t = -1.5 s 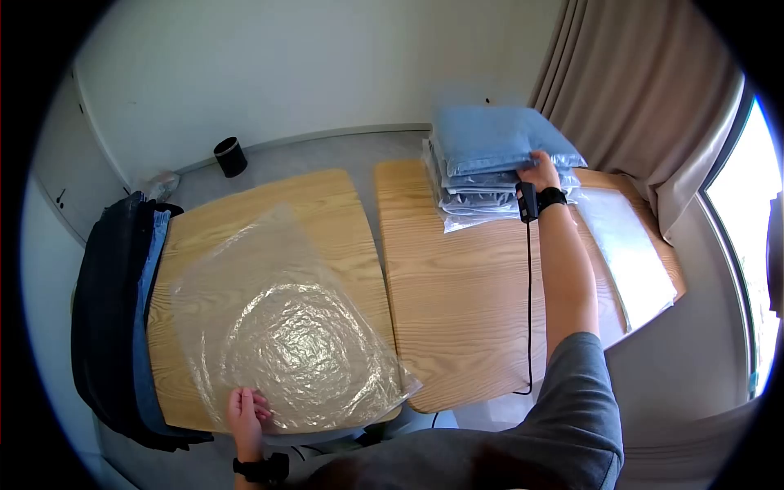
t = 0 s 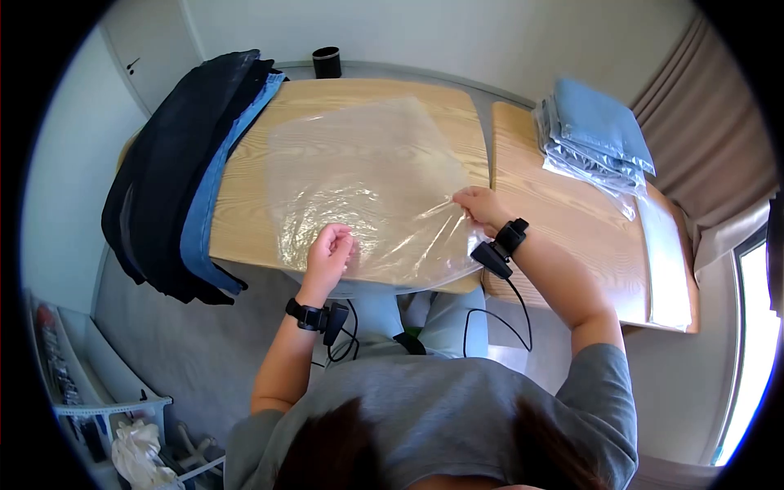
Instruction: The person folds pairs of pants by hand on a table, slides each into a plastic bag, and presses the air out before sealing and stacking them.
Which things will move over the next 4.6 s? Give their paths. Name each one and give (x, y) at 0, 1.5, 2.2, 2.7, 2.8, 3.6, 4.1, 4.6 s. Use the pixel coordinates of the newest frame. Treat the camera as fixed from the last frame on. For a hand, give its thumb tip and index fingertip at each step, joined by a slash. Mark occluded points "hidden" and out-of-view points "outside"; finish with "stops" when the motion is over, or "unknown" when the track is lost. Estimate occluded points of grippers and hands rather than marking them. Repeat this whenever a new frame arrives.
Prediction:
clear plastic bag: (370, 196) (432, 167) stops
black cargo pants: (165, 159) (165, 159) (194, 193) (204, 198) (203, 195) (225, 194) (238, 244) (264, 242)
left hand: (350, 235)/(350, 231) (162, 220)/(154, 212) (266, 274)/(260, 273) (265, 320)/(264, 293) (229, 310)/(225, 281) (176, 185)/(178, 188) (227, 279)/(223, 287) (216, 201)/(195, 187)
right hand: (454, 196)/(454, 204) (448, 264)/(444, 262) (313, 286)/(307, 267) (302, 298)/(287, 291) (293, 298)/(276, 297) (305, 273)/(298, 270) (278, 271)/(264, 244) (283, 252)/(284, 233)

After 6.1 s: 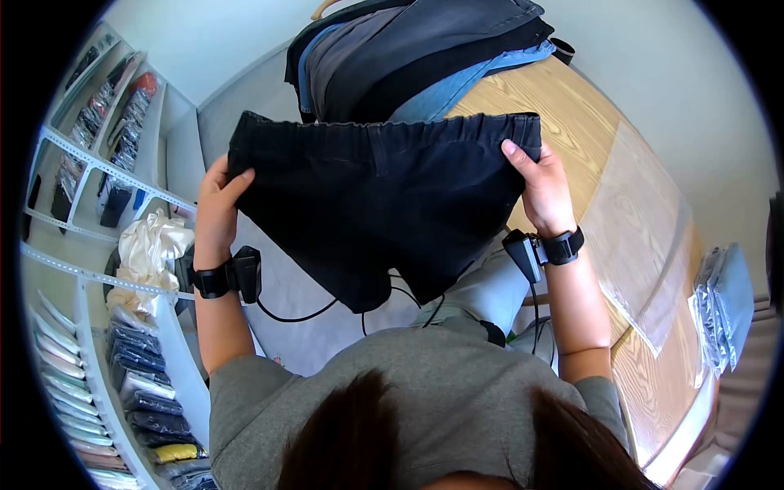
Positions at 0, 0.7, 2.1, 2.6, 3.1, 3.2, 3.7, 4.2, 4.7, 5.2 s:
black cargo pants: (382, 202) (314, 328) (396, 209) (415, 183) (316, 111) (284, 132) (568, 253) (680, 298) (611, 283) (606, 279)
left hand: (248, 164)/(251, 144) (169, 241)/(183, 242) (368, 190)/(362, 152) (356, 140)/(345, 96) (139, 61)/(153, 45) (103, 104)/(86, 82) (187, 8)/outside (565, 82)/(565, 73) (465, 115)/(459, 125) (470, 117)/(462, 117)
right hand: (506, 143)/(500, 133) (586, 290)/(553, 295) (428, 171)/(430, 152) (466, 232)/(488, 174) (428, 258)/(433, 247) (431, 248)/(433, 247) (689, 345)/(688, 333) (718, 401)/(724, 391) (685, 372)/(689, 370) (666, 387)/(665, 386)

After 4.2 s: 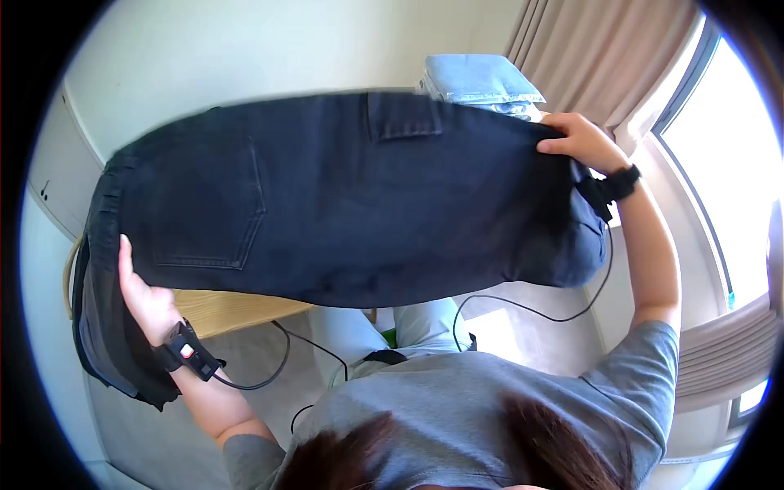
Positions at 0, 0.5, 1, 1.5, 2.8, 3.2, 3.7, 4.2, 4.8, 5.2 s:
black cargo pants: (355, 196) (354, 238) (347, 242) (369, 252) (378, 244) (368, 240) (355, 238) (348, 239) (350, 240) (347, 248)
left hand: (134, 242)/(137, 226) (169, 294)/(178, 299) (169, 293)/(171, 295) (155, 294)/(140, 299) (285, 202)/(278, 203) (281, 201)/(275, 197) (349, 301)/(340, 290) (360, 278)/(346, 269) (350, 271)/(343, 277) (313, 316)/(338, 289)
right hand: (539, 146)/(535, 132) (500, 170)/(504, 161) (511, 193)/(512, 191) (536, 197)/(539, 189) (531, 185)/(532, 187) (545, 173)/(546, 169) (422, 263)/(412, 244) (383, 246)/(387, 247) (366, 297)/(368, 283) (376, 338)/(365, 322)

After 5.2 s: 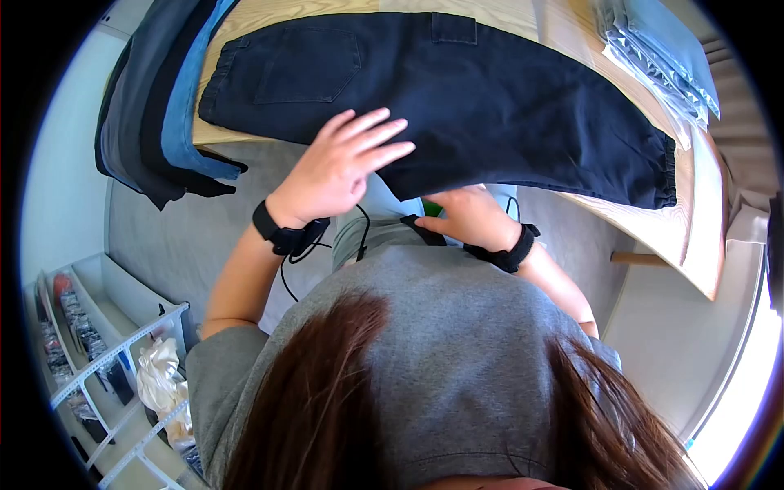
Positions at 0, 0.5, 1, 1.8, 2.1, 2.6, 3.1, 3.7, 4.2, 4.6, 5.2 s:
black cargo pants: (447, 98) (443, 98) (427, 94) (418, 81) (423, 81) (411, 70) (390, 83) (383, 76) (394, 81) (396, 82) (397, 71)
left hand: (361, 161)/(409, 143) (372, 164)/(406, 142) (308, 140)/(325, 119) (311, 104)/(283, 126) (313, 103)/(284, 125) (381, 116)/(394, 94) (285, 142)/(304, 100) (211, 119)/(225, 103) (208, 113)/(212, 107) (221, 96)/(206, 100) (345, 124)/(344, 86)
right hand: (423, 220)/(420, 194) (502, 185)/(498, 139) (543, 184)/(541, 163) (551, 132)/(565, 146) (470, 123)/(459, 86) (434, 112)/(421, 83) (439, 111)/(426, 83) (439, 109)/(428, 84) unknown

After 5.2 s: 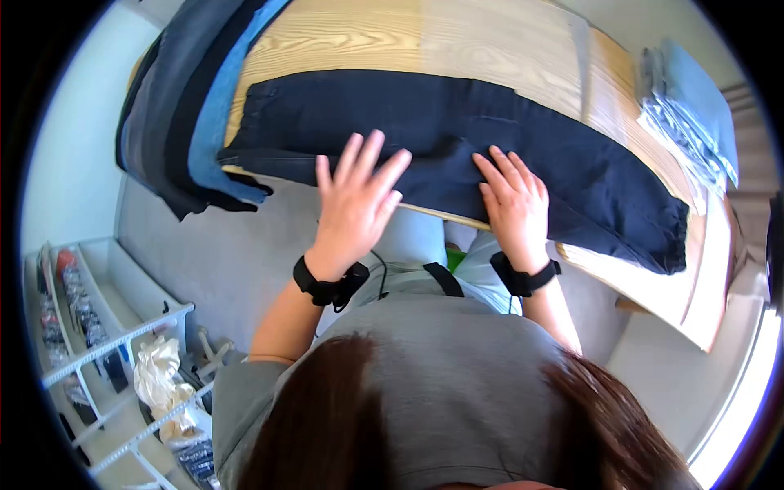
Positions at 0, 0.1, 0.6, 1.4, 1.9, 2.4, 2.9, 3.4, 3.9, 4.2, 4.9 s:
black cargo pants: (456, 147) (471, 145) (497, 165) (508, 161) (505, 168) (488, 159) (500, 165) (437, 138) (433, 133) (421, 137) (420, 138)
left hand: (395, 189)/(398, 149) (428, 200)/(441, 165) unknown
right hand: (487, 183)/(481, 153) (487, 185)/(484, 155) (674, 239)/(687, 238) (688, 195)/(689, 196) (687, 233)/(678, 247) (687, 252)/(677, 238) (642, 186)/(651, 181) (510, 200)/(500, 146) (454, 186)/(455, 150) (455, 184)/(455, 153) (336, 182)/(314, 151)

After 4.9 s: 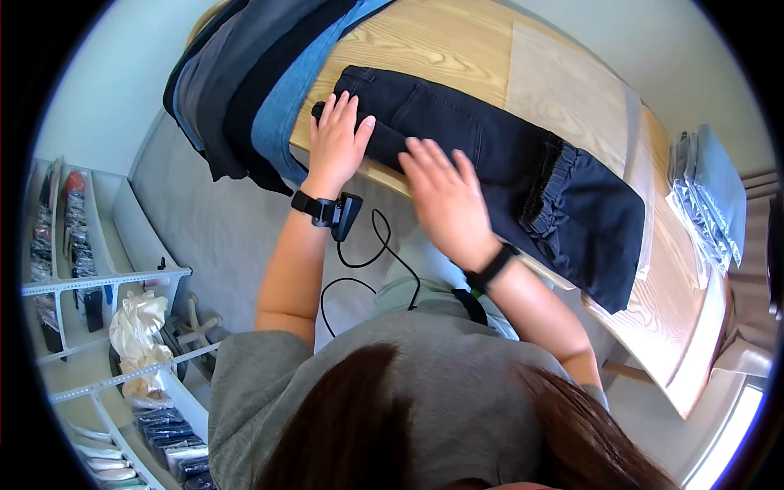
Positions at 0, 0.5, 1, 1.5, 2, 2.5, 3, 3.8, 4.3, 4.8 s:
black cargo pants: (496, 171) (488, 161) (506, 172) (507, 176) (513, 175) (578, 194) (570, 203) (566, 209) (568, 216) (573, 218)
left hand: (370, 117)/(352, 95) (318, 107)/(342, 115) (354, 93)/(363, 101) (352, 94)/(363, 101) (356, 73)/(361, 78) (654, 221)/(657, 207) (581, 330)/(597, 328) (533, 262)/(547, 233) (550, 240)/(581, 223) (550, 226)/(579, 202)
right hand: (420, 188)/(410, 153) (409, 147)/(402, 117) (513, 219)/(545, 171) (549, 212)/(572, 193) (504, 218)/(529, 185) (661, 257)/(629, 240) (662, 248)/(655, 235) (641, 260)/(635, 251) (620, 253)/(626, 229) (641, 258)/(654, 245)

